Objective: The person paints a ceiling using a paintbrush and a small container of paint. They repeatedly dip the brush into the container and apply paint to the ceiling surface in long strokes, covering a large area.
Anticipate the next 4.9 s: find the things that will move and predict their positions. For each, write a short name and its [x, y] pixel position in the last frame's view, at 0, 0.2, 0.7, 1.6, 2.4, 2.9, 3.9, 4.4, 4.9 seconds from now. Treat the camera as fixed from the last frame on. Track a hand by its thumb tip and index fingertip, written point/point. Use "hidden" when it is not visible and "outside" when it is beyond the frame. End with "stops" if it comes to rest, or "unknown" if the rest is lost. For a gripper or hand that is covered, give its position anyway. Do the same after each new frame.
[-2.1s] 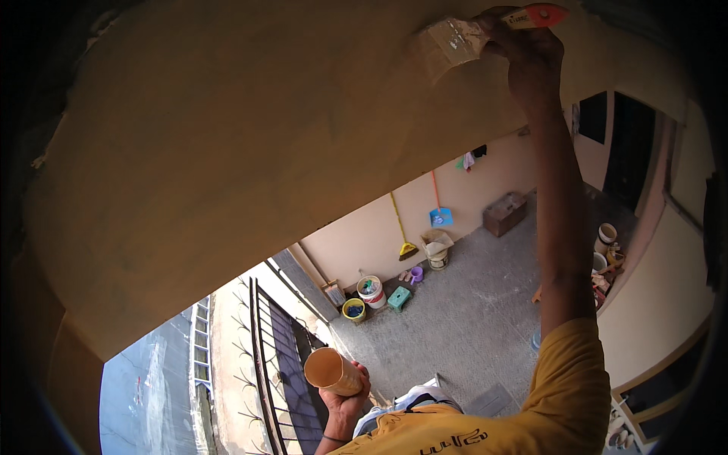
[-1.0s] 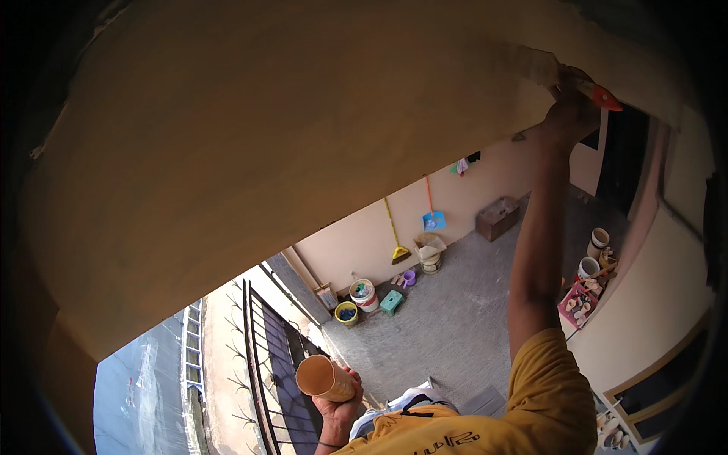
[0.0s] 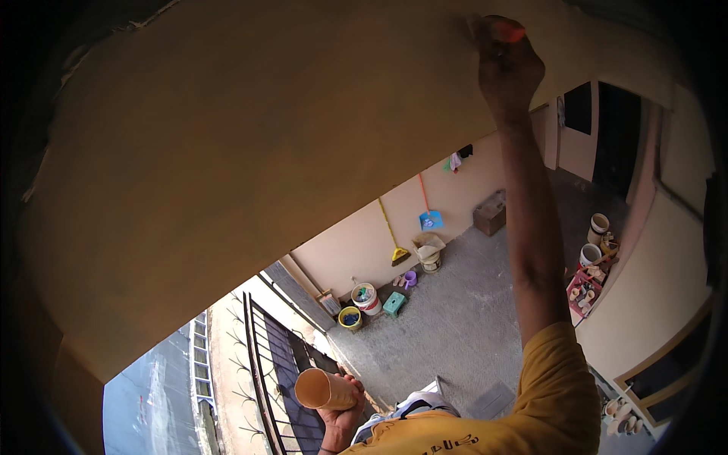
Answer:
paintbrush with red-tipped wooden handle: [496, 32] [322, 265] [517, 107] [347, 275] [427, 100] [486, 49] [446, 270] [422, 339] [381, 357]
small beige paint cup: [324, 390] [324, 390] [332, 393] [332, 390] [338, 406] [339, 407] [342, 399] [355, 374] [368, 378]
left hand: [316, 387]/[334, 377] [315, 386]/[335, 376] [327, 388]/[343, 380] [329, 382]/[345, 373] [345, 384]/[359, 379] [349, 383]/[365, 377] [332, 381]/[350, 372] [334, 373]/[352, 358] [341, 372]/[360, 359]
right hand: [479, 34]/[482, 29] [309, 275]/[311, 260] [493, 96]/[498, 88] [337, 295]/[334, 279] [426, 106]/[430, 89] [477, 48]/[484, 38] [459, 267]/[469, 259] [438, 338]/[443, 321] [383, 358]/[387, 344]

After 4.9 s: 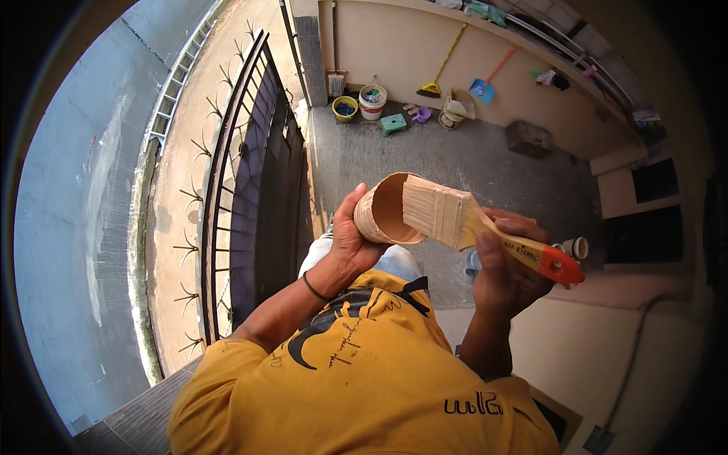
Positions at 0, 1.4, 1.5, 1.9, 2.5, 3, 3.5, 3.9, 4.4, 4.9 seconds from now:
paintbrush with red-tipped wooden handle: [483, 231] hidden hidden [629, 28] hidden hidden [534, 173] [526, 173] [657, 147] [65, 151]
small beige paint cup: [389, 210] [386, 206] [387, 207] [393, 209] [387, 209] [384, 206] [376, 205] [375, 207] [369, 207] [364, 213]
left hand: [361, 184]/[392, 181] [360, 191]/[385, 190] [361, 191]/[386, 191] [368, 194]/[391, 191] [363, 196]/[388, 196] [358, 194]/[386, 192] [348, 193]/[377, 190] [348, 194]/[373, 190] stops

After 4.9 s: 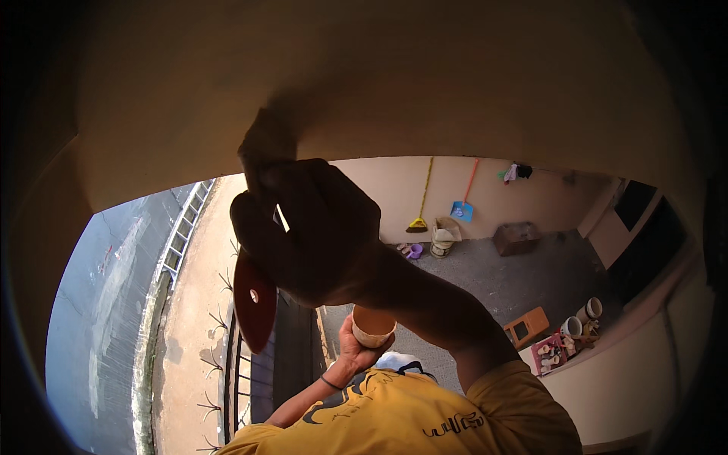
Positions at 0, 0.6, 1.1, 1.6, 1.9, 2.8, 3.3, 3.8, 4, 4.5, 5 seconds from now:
paintbrush with red-tipped wooden handle: [262, 216] [463, 173] [607, 180] [527, 190] [505, 215] [422, 199] [429, 227] [492, 237] [470, 279] [426, 297] [412, 302]
small beige paint cup: [373, 324] [374, 321] [360, 316] [359, 317] [369, 318] [364, 319] [366, 319] [362, 319] [372, 319] [385, 318] [386, 322]
right hand: [269, 212]/[257, 193] [452, 175]/[461, 156] [587, 158]/[595, 157] [510, 197]/[525, 185] [490, 220]/[497, 222] [406, 215]/[413, 218] [439, 231]/[460, 216] [504, 238]/[514, 230] [474, 286]/[493, 270] [419, 300]/[428, 289] [400, 305]/[408, 295]

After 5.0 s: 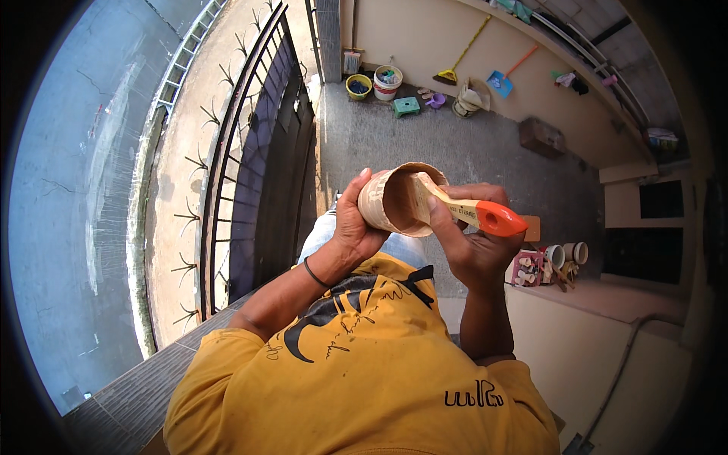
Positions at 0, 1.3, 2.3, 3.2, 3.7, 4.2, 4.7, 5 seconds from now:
paintbrush with red-tipped wooden handle: [455, 206] [457, 214] [486, 206] [474, 226] [480, 218] [501, 211] [615, 234] hidden
small beige paint cup: [400, 200] [399, 197] [396, 197] [402, 193] [402, 188] [406, 189] [383, 183] [371, 180]
left hand: [366, 168]/[395, 171] [365, 168]/[394, 171] [362, 168]/[390, 170] [363, 168]/[392, 170] [363, 164]/[392, 166] [373, 161]/[403, 162] [362, 166]/[388, 167] [352, 163]/[379, 162]
right hand: [436, 203]/[454, 193] [440, 210]/[460, 203] [492, 199]/[511, 202] [474, 233]/[506, 236] [482, 229]/[508, 227] [540, 227]/[527, 224] [625, 287]/[622, 243] unknown

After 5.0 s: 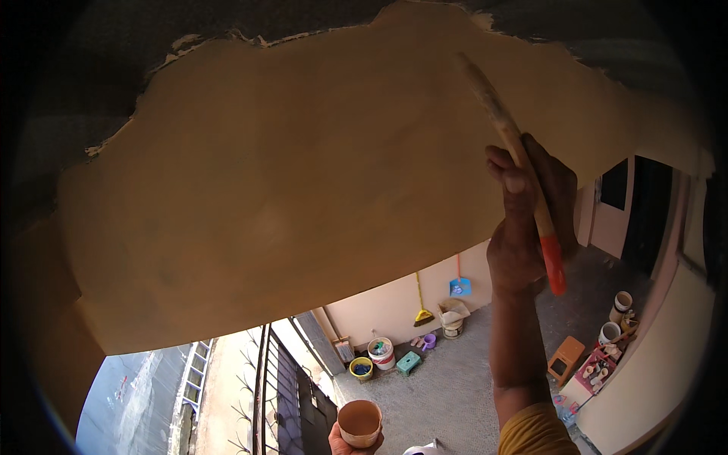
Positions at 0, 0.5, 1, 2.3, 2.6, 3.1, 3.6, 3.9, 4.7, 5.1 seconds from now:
paintbrush with red-tipped wooden handle: [518, 159] [467, 52] [454, 64] [456, 61] [424, 72] [435, 70] [457, 75] [484, 64] [486, 31] [533, 31]
right hand: [522, 174]/[528, 145] [444, 46]/[458, 30] [436, 52]/[442, 35] [435, 53]/[439, 27] [412, 67]/[407, 43] [422, 68]/[423, 51] [447, 73]/[446, 55] [464, 55]/[469, 38] [479, 24]/[472, 14] [528, 22]/[526, 14]

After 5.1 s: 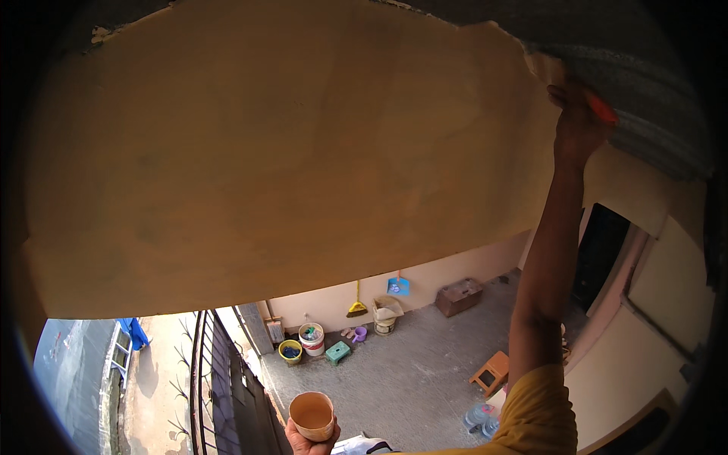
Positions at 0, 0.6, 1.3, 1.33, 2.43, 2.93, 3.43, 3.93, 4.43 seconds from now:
paintbrush with red-tipped wooden handle: [569, 91] [571, 75] [556, 81] [558, 76] [513, 113] [480, 137] [476, 119] [451, 48] [506, 39]
small beige paint cup: [312, 416] [318, 417] [327, 416] [329, 416] [320, 417] [323, 417] [336, 417] [339, 417] [332, 417]
left hand: [293, 411]/[312, 406] [298, 411]/[318, 406] [308, 410]/[328, 406] [309, 410]/[329, 406] [310, 413]/[322, 409] [307, 411]/[324, 408] [315, 412]/[336, 407] [319, 414]/[337, 406] [308, 413]/[333, 407]
right hand: [569, 83]/[569, 75] [564, 64]/[564, 66] [538, 69]/[539, 66] [537, 68]/[539, 64] [498, 108]/[514, 86] [463, 132]/[480, 114] [465, 104]/[481, 82] [448, 40]/[462, 19] [521, 33]/[514, 28]

